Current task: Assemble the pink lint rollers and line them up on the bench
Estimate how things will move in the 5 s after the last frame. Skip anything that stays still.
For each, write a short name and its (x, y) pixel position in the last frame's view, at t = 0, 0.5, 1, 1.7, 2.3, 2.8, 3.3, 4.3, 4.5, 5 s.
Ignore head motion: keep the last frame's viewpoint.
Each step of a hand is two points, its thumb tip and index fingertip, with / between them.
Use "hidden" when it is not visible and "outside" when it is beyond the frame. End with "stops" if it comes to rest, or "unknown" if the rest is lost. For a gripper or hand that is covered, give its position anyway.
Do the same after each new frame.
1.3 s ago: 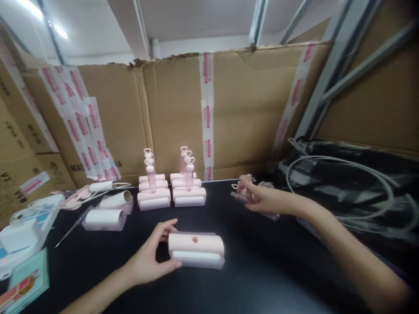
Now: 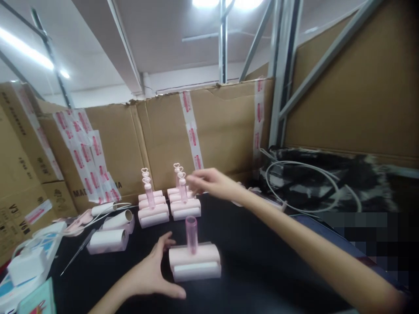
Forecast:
pink lint roller head with white roll: (195, 260) (198, 263) (198, 262) (195, 263) (199, 270) (214, 248) (214, 191) (205, 189) stops
clear purple roller cover: (196, 273) (199, 276) (198, 273) (195, 276) (199, 282) (215, 259) (213, 196) hidden hidden hidden
translucent pink handle tube: (192, 235) (194, 244) (195, 242) (193, 244) (195, 246) (211, 223) (210, 174) (203, 176) stops
pink heart-loop cap: hidden hidden (194, 214) (188, 211) (189, 215) (211, 203) (209, 159) (202, 163) stops
white adhesive roll: (107, 239) (107, 239) (107, 239) (107, 239) (107, 239) (107, 239) (114, 241) (171, 260) (178, 240) (210, 226)
clear purple roller cover: (108, 248) (108, 248) (108, 248) (108, 248) (108, 248) (108, 248) (117, 252) (174, 269) (176, 232) (191, 213)
white adhesive roll: (119, 220) (119, 220) (119, 220) (119, 220) (119, 220) (119, 220) (120, 221) (161, 232) (169, 228) (169, 228)
clear purple roller cover: (128, 227) (128, 227) (128, 227) (128, 227) (128, 227) (128, 227) (125, 229) (139, 242) (144, 236) (144, 236)
left hand: (179, 287)/(172, 233) (215, 221)/(211, 219) (207, 228)/(203, 229) (189, 205)/(197, 234) (186, 206)/(197, 234) (161, 230)/(160, 217) (116, 243)/(113, 216) (158, 280)/(157, 239) (160, 260)/(165, 229) (188, 231)/(201, 225)

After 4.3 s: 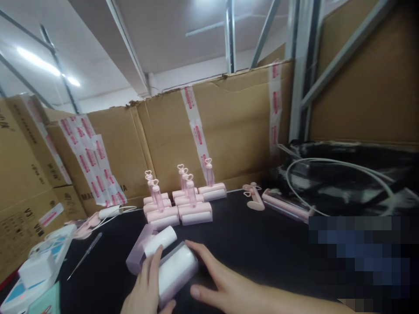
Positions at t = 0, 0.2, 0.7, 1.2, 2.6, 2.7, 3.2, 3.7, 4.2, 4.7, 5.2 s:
white adhesive roll: (175, 270) (183, 249) (219, 235) (229, 229) (214, 231) (214, 231) (211, 234) (213, 238) stops
clear purple roller cover: (179, 281) (180, 240) (196, 220) (200, 242) (231, 311) stops
round pink end plug: hidden hidden hidden (196, 240) (193, 239) (194, 240) (184, 211) (215, 223) (209, 225) (208, 221) (206, 219)
left hand: (162, 292)/(161, 246) (164, 271)/(169, 237) (194, 240)/(208, 234) (194, 258)/(189, 235) (194, 258)/(200, 237) (191, 247)/(202, 233) (191, 219)/(191, 204) (211, 227)/(208, 218) (210, 224)/(206, 219) (206, 225)/(203, 216) (213, 239)/(200, 215)
right hand: (197, 291)/(186, 241) (203, 238)/(198, 228) (209, 221)/(205, 228) (239, 246)/(226, 229) (209, 237)/(205, 217) (209, 237)/(206, 217) (209, 244)/(204, 222) (209, 248)/(209, 207) (208, 248)/(203, 213) (209, 241)/(200, 218) (214, 230)/(201, 221)

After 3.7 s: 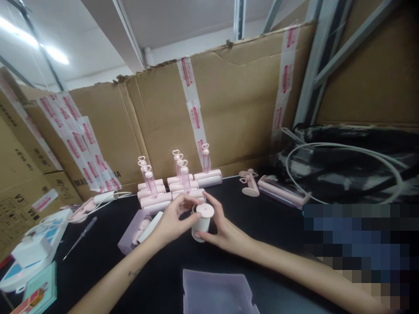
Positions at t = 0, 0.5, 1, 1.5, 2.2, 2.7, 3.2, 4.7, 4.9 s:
white adhesive roll: (202, 224) (199, 226) (198, 227) (200, 227) (201, 225) (198, 229) (198, 229) (197, 214) (197, 218)
round pink end plug: (205, 210) (199, 212) (198, 208) (196, 206) (200, 208) (198, 212) hidden hidden hidden
pink roller frame: (250, 184) (250, 184) (250, 184) (250, 184) (246, 180) (243, 177) (202, 197) (185, 211) (184, 215)
left hand: (201, 214)/(198, 205) (200, 211)/(196, 206) (196, 212)/(193, 202) (202, 225)/(191, 202) (199, 225)/(202, 211) (186, 210)/(176, 189) (196, 204)/(196, 189) (187, 205)/(191, 196) (186, 206)/(192, 197)
right hand: (198, 233)/(201, 194) (198, 233)/(195, 200) (198, 227)/(190, 205) (204, 216)/(191, 208) (228, 185)/(222, 177) (239, 176)/(242, 179) (212, 197)/(203, 197) (201, 210)/(200, 189) (200, 209)/(197, 190)

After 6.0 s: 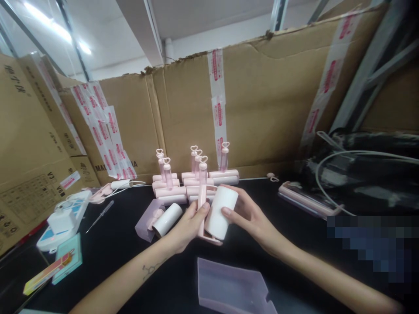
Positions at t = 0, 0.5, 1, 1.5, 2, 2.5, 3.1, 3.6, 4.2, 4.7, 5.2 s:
white adhesive roll: (221, 213) (222, 220) (226, 236) (206, 211) (206, 238) (209, 221) (243, 214) (200, 262) (212, 263) stops
clear purple roller cover: (234, 287) (234, 287) (234, 287) (234, 287) (234, 287) (234, 287) (234, 287) (211, 274) (214, 270) stops
pink roller frame: (202, 209) (205, 209) (258, 225) (228, 216) (232, 235) (233, 213) (263, 209) (199, 249) (213, 249) (213, 247) (207, 252)
translucent pink handle tube: hidden hidden hidden hidden hidden hidden hidden hidden (282, 193) (217, 216) (213, 227)
left hand: (212, 204)/(212, 198) (218, 211)/(210, 196) (217, 209)/(241, 248) (211, 231)/(209, 205) (197, 256)/(212, 227) (204, 243)/(206, 220) (214, 309)/(204, 219) (203, 281)/(193, 233) (198, 269)/(193, 232) (199, 270)/(194, 233) (202, 275)/(192, 244)
right hand: (223, 207)/(221, 189) (223, 217)/(221, 190) (245, 226)/(225, 199) (227, 221)/(215, 196) (237, 243)/(211, 221) (237, 223)/(223, 206) (247, 207)/(235, 182) (203, 267)/(198, 247) (273, 193)/(278, 194) (215, 203)/(218, 205) (205, 228)/(216, 231)

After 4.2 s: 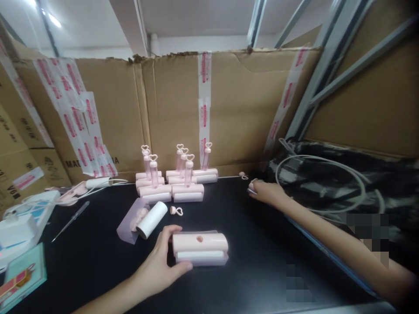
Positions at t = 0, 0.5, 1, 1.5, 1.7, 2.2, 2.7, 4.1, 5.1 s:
white adhesive roll: (200, 256) (200, 255) (201, 258) (205, 268) (208, 267) (207, 282) (201, 293) (193, 301) (191, 309)
clear purple roller cover: (201, 263) (200, 261) (203, 263) (209, 273) (203, 266) (215, 284) (200, 302) (191, 311) outside
pink roller frame: (200, 242) (200, 241) (198, 247) (197, 261) (217, 266) (206, 273) (209, 282) (200, 288) (199, 297)
translucent pink handle tube: (253, 188) (208, 211) (205, 222) (210, 231) (215, 229) (207, 238) (197, 240) (192, 247) (189, 246)
pink heart-loop cap: (176, 210) (176, 210) (176, 210) (176, 210) (176, 210) (176, 210) hidden (194, 209) (189, 208)
left hand: (185, 264)/(180, 228) (187, 264)/(181, 229) (190, 269)/(179, 240) (213, 313)/(177, 249) (221, 310)/(197, 266) (225, 313)/(182, 224) (211, 268)/(193, 201) (183, 204)/(193, 229) (171, 210)/(197, 243)
right hand: (246, 188)/(250, 189) (207, 198)/(207, 200) (197, 224)/(207, 225) (198, 225)/(212, 229) (202, 226)/(217, 230) (201, 223)/(204, 218) (180, 214)/(181, 209) (185, 218)/(192, 239) (171, 217)/(154, 223)

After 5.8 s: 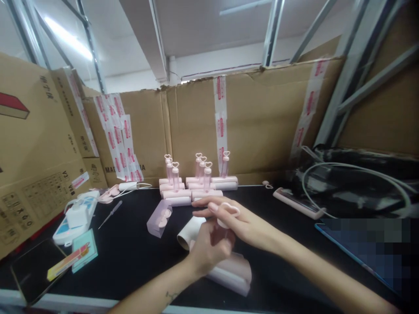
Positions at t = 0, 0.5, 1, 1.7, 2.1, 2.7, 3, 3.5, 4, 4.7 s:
white adhesive roll: (227, 277) (226, 278) (226, 276) (225, 278) (225, 266) (243, 197) (237, 193) stops
clear purple roller cover: (227, 284) (226, 285) (225, 282) (225, 284) (226, 272) (242, 201) (238, 197) stops
white adhesive roll: (191, 233) (191, 233) (191, 233) (191, 233) (191, 233) (191, 233) (191, 233) (191, 233) (191, 233) (233, 239)
clear purple roller cover: (159, 218) (159, 218) (159, 218) (159, 218) (159, 218) (162, 217) (168, 219) (207, 190) (200, 202) (180, 213)
pink roller frame: (231, 267) (231, 266) (230, 265) (229, 266) (226, 256) (244, 192) (237, 188) stops
translucent pink handle tube: (223, 235) (221, 239) (224, 236) (222, 238) (226, 237) (248, 178) (238, 177) stops
pink heart-loop cap: (227, 212) (225, 212) (226, 210) (221, 210) (230, 214) (251, 163) (241, 162) stops
pair of round pink end plugs: (164, 217) (164, 217) (164, 217) (164, 217) (164, 217) (167, 215) (171, 220) (210, 193) (239, 209) (236, 205)
left hand: (244, 234)/(239, 234) (222, 208)/(233, 230) (224, 207)/(233, 222) (213, 204)/(220, 234) (218, 210)/(243, 233) (167, 218)/(164, 205) (169, 215)/(166, 204) (207, 197)/(204, 181) (197, 195)/(195, 187) (244, 260)/(232, 242)
right hand: (208, 204)/(195, 207) (208, 210)/(189, 214) (207, 216)/(194, 224) (199, 216)/(187, 225) (230, 284)/(221, 216) (249, 199)/(249, 186) (218, 216)/(209, 199) (235, 192)/(224, 194) (234, 201)/(231, 198) (234, 193)/(224, 193)

